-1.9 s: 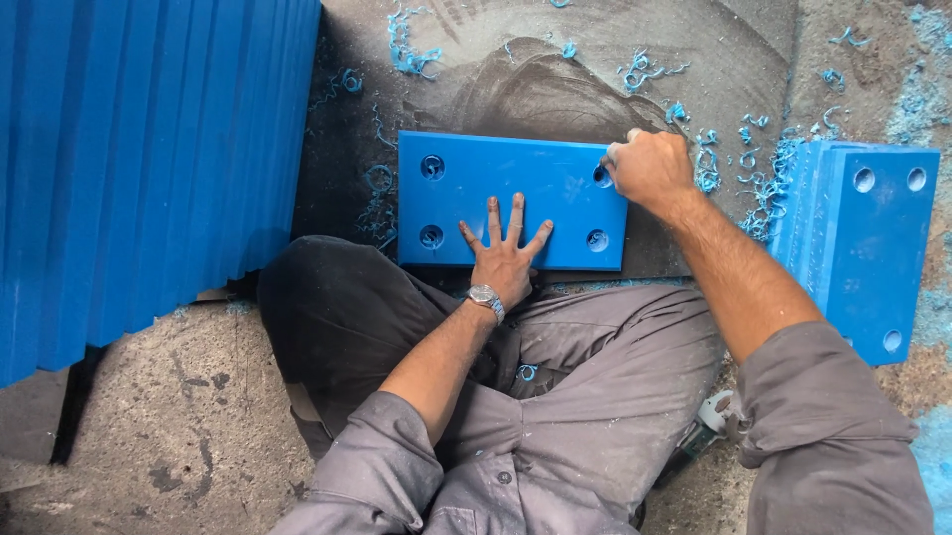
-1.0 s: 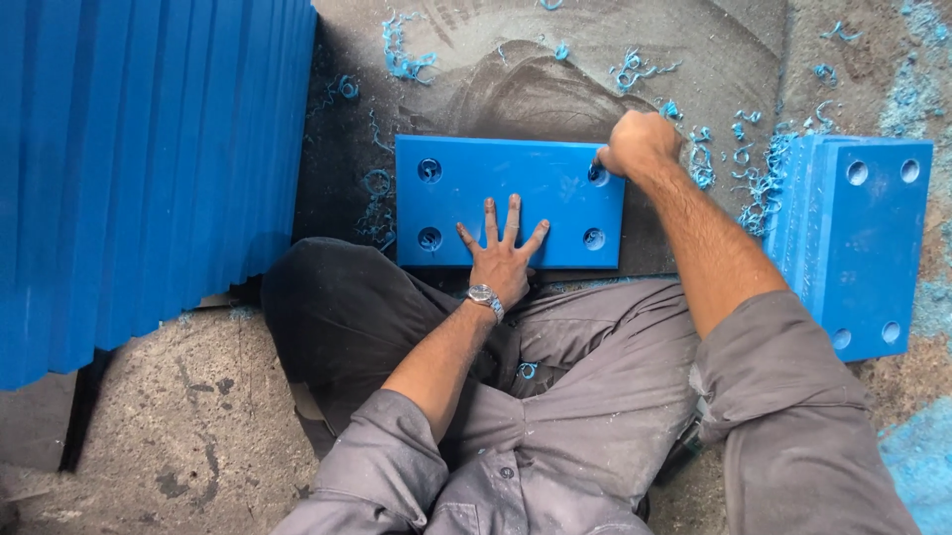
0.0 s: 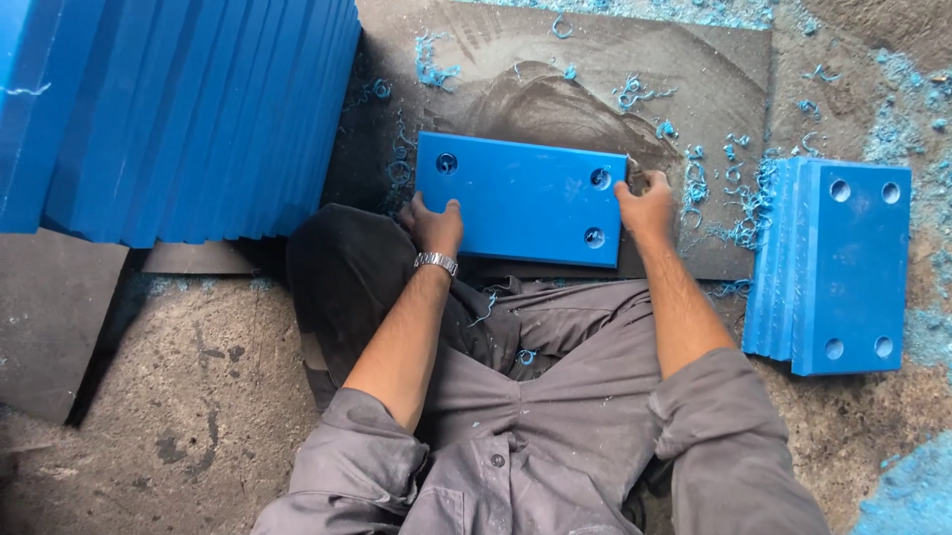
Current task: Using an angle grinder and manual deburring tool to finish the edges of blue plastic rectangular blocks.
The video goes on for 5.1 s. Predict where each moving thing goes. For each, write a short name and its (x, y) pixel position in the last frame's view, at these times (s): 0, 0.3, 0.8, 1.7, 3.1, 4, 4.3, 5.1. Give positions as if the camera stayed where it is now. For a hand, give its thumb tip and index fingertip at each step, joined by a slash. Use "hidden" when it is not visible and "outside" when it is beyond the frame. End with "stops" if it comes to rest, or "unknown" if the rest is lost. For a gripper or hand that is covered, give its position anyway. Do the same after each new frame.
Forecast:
blue plastic block with four holes: (519, 201) (521, 202) (522, 209) (525, 198) (566, 192) (25, 331) outside outside
hand deburring tool: (637, 175) (618, 162) (618, 240) (620, 232) (696, 208) (300, 70) outside (551, 262)
left hand: (454, 199)/(415, 182) (458, 212)/(427, 191) (456, 173)/(443, 167) (463, 162)/(451, 160) (450, 165)/(452, 175) outside outside outside
right hand: (624, 181)/(643, 177) (607, 166)/(616, 163) (601, 251)/(618, 241) (594, 241)/(624, 241) (664, 225)/(710, 226) (285, 127)/(374, 110) outside (534, 262)/(546, 265)

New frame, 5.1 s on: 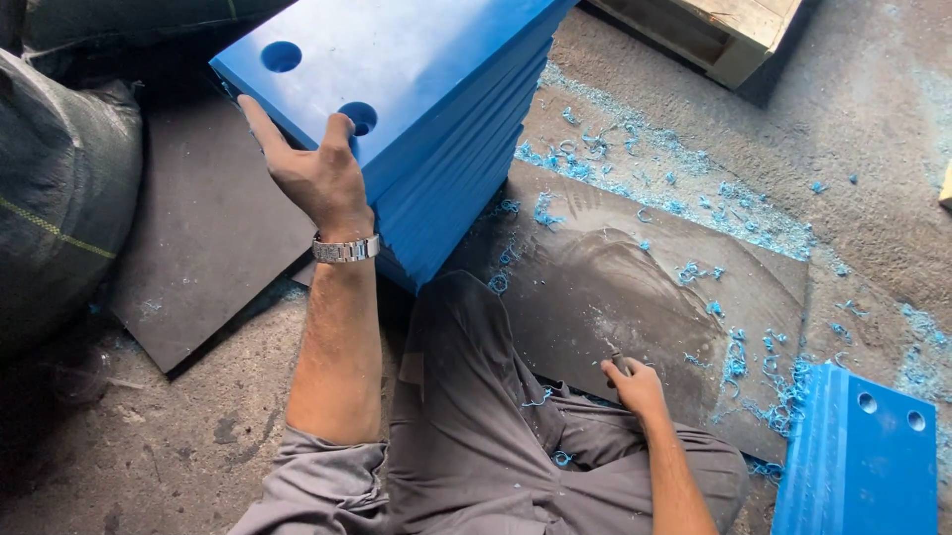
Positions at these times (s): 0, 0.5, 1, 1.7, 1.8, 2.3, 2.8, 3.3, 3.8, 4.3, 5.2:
blue plastic block with four holes: (394, 45) (372, 65) (335, 102) hidden hidden hidden hidden hidden hidden hidden hidden
blue plastic block with four holes: (890, 468) (890, 468) (890, 468) (890, 468) (890, 468) (867, 462) (834, 379) (624, 316) (655, 313) (661, 320) (666, 323)
hand deburring tool: (622, 364) (564, 344) (566, 346) (631, 371) stops
left hand: (340, 123)/(243, 104) (347, 130)/(255, 116) (563, 322)/(563, 310) (577, 345)/(572, 338) (579, 348)/(574, 339) (572, 351)/(567, 344) (584, 347)/(579, 340) (569, 305)/(540, 255) (583, 301)/(572, 268) (579, 301)/(575, 268) (582, 302)/(578, 275)
right hand: (606, 361)/(613, 371) (563, 353)/(568, 340) (578, 352)/(573, 341) (755, 420)/(775, 419) (788, 466)/(831, 480) (773, 497)/(847, 512) (813, 468)/(844, 452) (696, 379)/(685, 345) (714, 362)/(733, 333) outside outside

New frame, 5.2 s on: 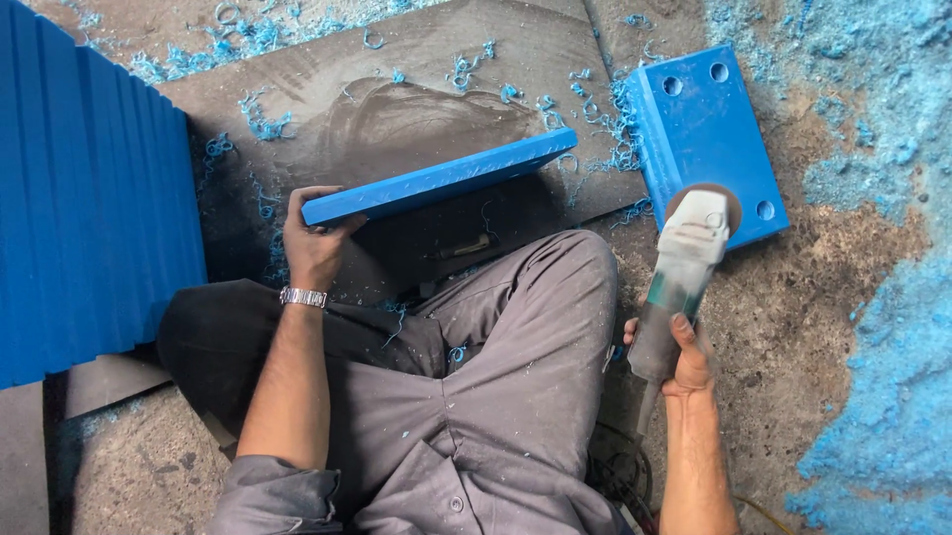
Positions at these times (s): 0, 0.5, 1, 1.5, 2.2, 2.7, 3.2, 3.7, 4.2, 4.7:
blue plastic block with four holes: (442, 181) (442, 187) (442, 194) (434, 196) (441, 196) (433, 197) (423, 199) (422, 194) (431, 192) (423, 189)
angle grinder: (677, 282) (624, 222) (622, 220) (587, 228) (644, 231) (543, 240) (477, 252) (425, 273) (436, 264) (435, 260)
left hand: (362, 216)/(335, 193) (374, 229)/(354, 201) (375, 233)/(356, 208) (374, 233)/(355, 207) (375, 234)/(356, 206) (373, 233)/(353, 206) (374, 232)/(352, 205) (373, 230)/(354, 204) stops
right hand: (677, 318)/(654, 294) (599, 245)/(622, 213) (595, 239)/(622, 210) (563, 254)/(594, 223) (614, 245)/(644, 222) (522, 262)/(555, 228) (461, 284)/(496, 240) (421, 305)/(452, 250) (429, 297)/(463, 234) (422, 294)/(457, 233)

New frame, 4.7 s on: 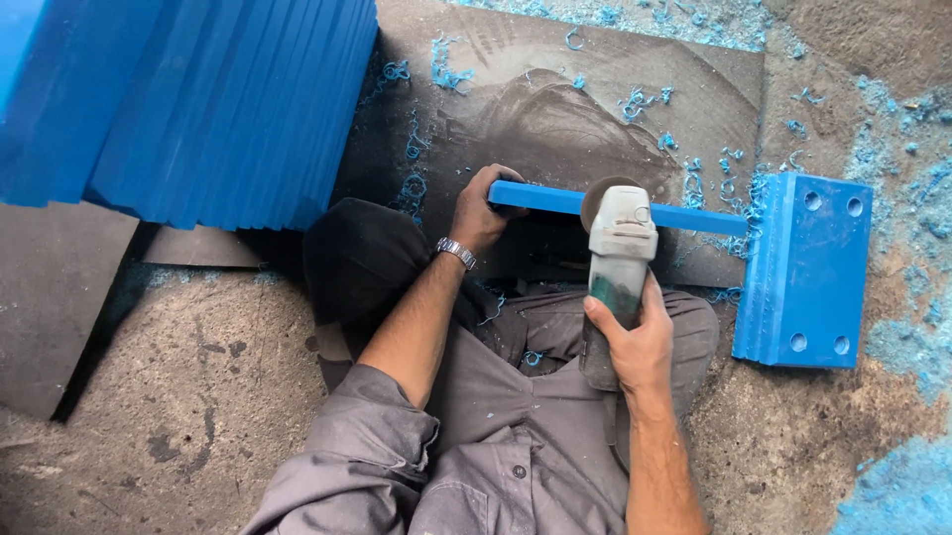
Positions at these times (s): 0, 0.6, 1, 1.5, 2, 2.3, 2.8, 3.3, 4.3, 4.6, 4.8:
blue plastic block with four holes: (617, 208) (622, 209) (620, 211) (610, 222) (615, 211) (637, 190) (635, 198) (636, 214) (557, 209) (562, 192) (558, 194)
angle grinder: (617, 279) (612, 280) (571, 287) (652, 302) (814, 361) (760, 390) (756, 381) (735, 382) (730, 394) (705, 382) (679, 327)
left hand: (527, 211)/(520, 182) (527, 207)/(521, 183) (524, 210)/(515, 186) (516, 216)/(514, 192) (524, 213)/(519, 189) (629, 194)/(629, 154) (657, 207)/(678, 180) (563, 218)/(566, 180) (636, 210)/(646, 196) (581, 187)/(586, 146) (562, 191)/(579, 138)
right hand: (584, 303)/(626, 260) (578, 307)/(617, 262) (552, 321)/(576, 264) (639, 319)/(655, 277) (798, 377)/(808, 341) (747, 402)/(738, 373) (727, 401)/(732, 371) (711, 400)/(719, 368) (715, 407)/(716, 380) (693, 390)/(691, 371) (670, 330)/(662, 315)

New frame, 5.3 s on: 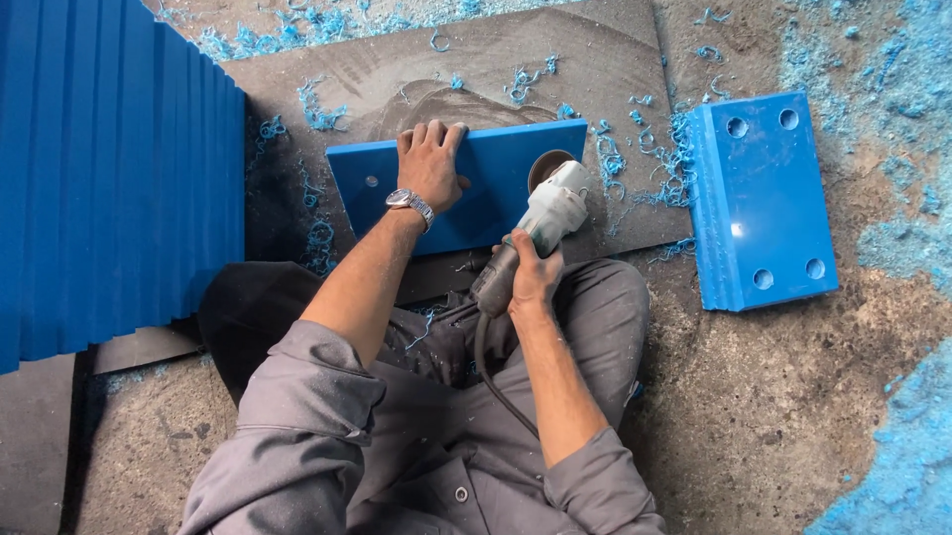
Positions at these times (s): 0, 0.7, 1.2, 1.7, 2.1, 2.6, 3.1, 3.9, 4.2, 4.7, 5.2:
blue plastic block with four holes: (460, 189) (457, 184) (457, 186) (459, 190) (489, 175) (486, 181) (487, 185) (480, 186) (469, 177) (453, 170) (461, 203)
angle grinder: (533, 235) (524, 230) (521, 240) (557, 246) (670, 281) (608, 307) (481, 295) (655, 256) (697, 302) (640, 325) (641, 330)
left hand: (462, 187)/(461, 129) (463, 184)/(460, 123) (462, 184)/(458, 122) (469, 187)/(455, 145) (497, 190)/(494, 161) (401, 214)/(385, 181) (397, 218)/(376, 187) (393, 221)/(376, 194) (392, 201)/(364, 176) (512, 158)/(513, 139) (422, 220)/(366, 176)
right hand: (515, 231)/(525, 225) (505, 233)/(516, 227) (505, 239)/(515, 231) (550, 244)/(548, 236) (650, 297)/(668, 263) (590, 324)/(603, 295) (459, 323)/(481, 279) (643, 256)/(652, 239) (682, 319)/(694, 286) (640, 352)/(627, 304) (620, 359)/(634, 304)

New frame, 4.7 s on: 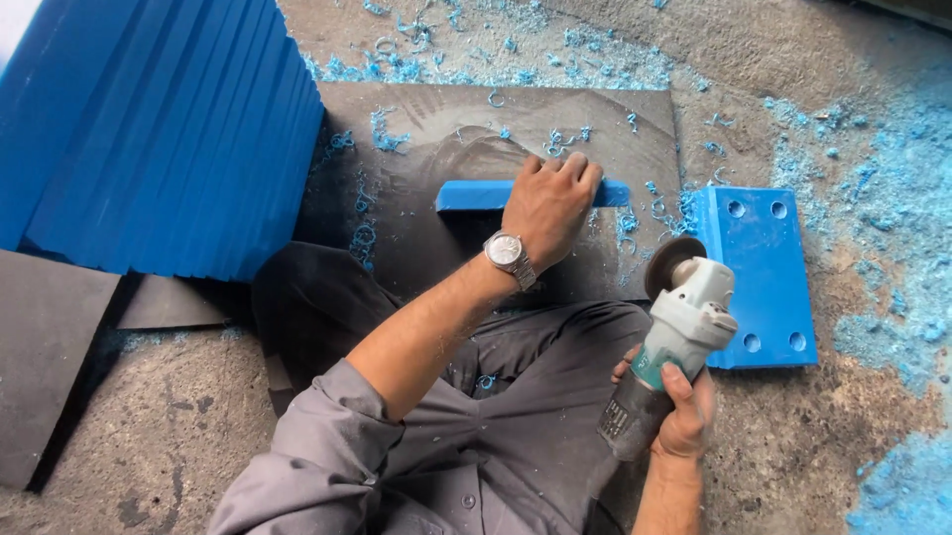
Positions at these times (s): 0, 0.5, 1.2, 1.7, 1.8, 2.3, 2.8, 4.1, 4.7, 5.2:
blue plastic block with four holes: (531, 195) (544, 216) (541, 228) (535, 226) (533, 226) (534, 225) (523, 224) (546, 229) (536, 241) (457, 192)
angle grinder: (669, 349) (677, 346) (669, 341) (596, 331) (621, 333) (552, 331) (600, 335) (520, 375) (793, 430) (717, 450)
left hand: (583, 193)/(587, 179) (505, 226)/(477, 180) (506, 247)/(511, 214) (502, 246)/(511, 216) (503, 247)/(510, 217) (499, 249)/(509, 216) (502, 242)/(506, 215) (517, 258)/(518, 231) (494, 264)/(506, 243) (416, 209)/(377, 202)
right hand: (672, 369)/(656, 334) (660, 366)/(669, 328) (643, 360)/(661, 328) (570, 367)/(600, 320) (594, 366)/(616, 332) (528, 372)/(559, 318) (570, 362)/(597, 329) (506, 402)/(521, 347) (799, 477)/(787, 405) (675, 468)/(744, 462)

